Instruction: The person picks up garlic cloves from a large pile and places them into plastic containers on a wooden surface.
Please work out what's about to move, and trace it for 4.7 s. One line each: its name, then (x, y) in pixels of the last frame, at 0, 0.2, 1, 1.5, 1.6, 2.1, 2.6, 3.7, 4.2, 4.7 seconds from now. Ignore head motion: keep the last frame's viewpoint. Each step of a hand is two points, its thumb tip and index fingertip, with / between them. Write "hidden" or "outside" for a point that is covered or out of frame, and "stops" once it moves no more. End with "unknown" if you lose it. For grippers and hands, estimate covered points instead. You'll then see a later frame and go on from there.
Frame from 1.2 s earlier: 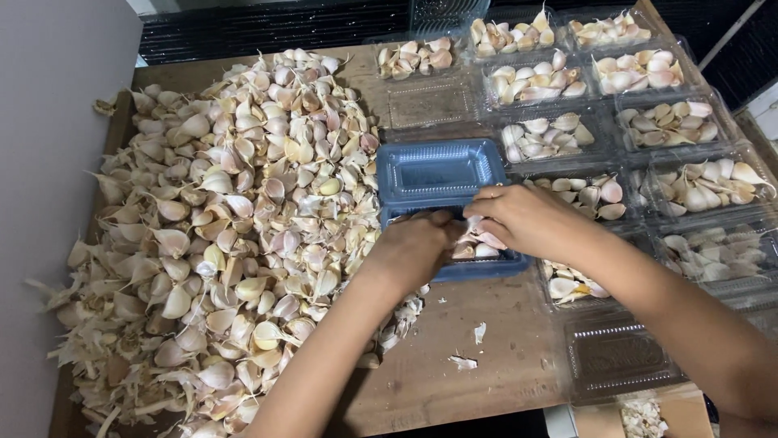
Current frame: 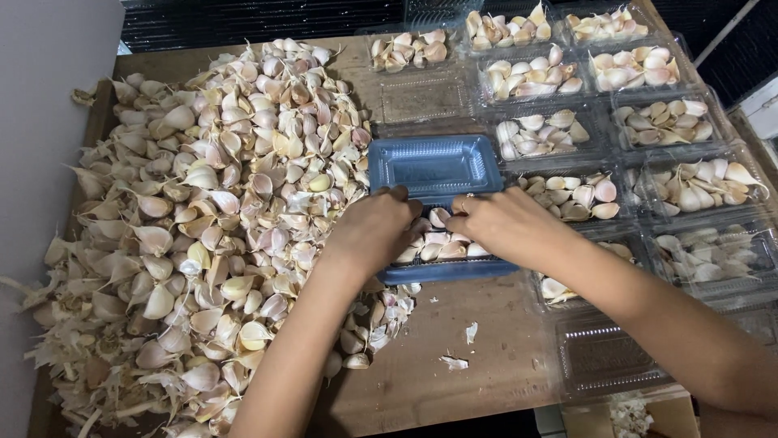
scrap of white garlic skin: hidden hidden hidden hidden hidden hidden (473, 201) (451, 266) (439, 327) (426, 357)
pinkish garlic clove: (440, 218) (442, 219) (451, 225) (446, 220) (446, 220) (461, 226) (465, 217) (441, 220) stops
left hand: (415, 239)/(415, 223) (417, 238)/(414, 224) (431, 238)/(431, 222) (430, 236)/(429, 223) (431, 238)/(430, 224) (438, 238)/(438, 232) (441, 235)/(441, 243) (419, 255)/(409, 252) (407, 252)/(402, 249) (404, 267)/(407, 238)
right hand: (471, 226)/(458, 229) (465, 219)/(458, 220) (466, 229)/(455, 227) (461, 218)/(454, 212) (464, 214)/(456, 212) (467, 213)/(459, 209) (480, 195)/(472, 192) (460, 249)/(452, 242) (460, 327)/(441, 315) (476, 256)/(463, 220)

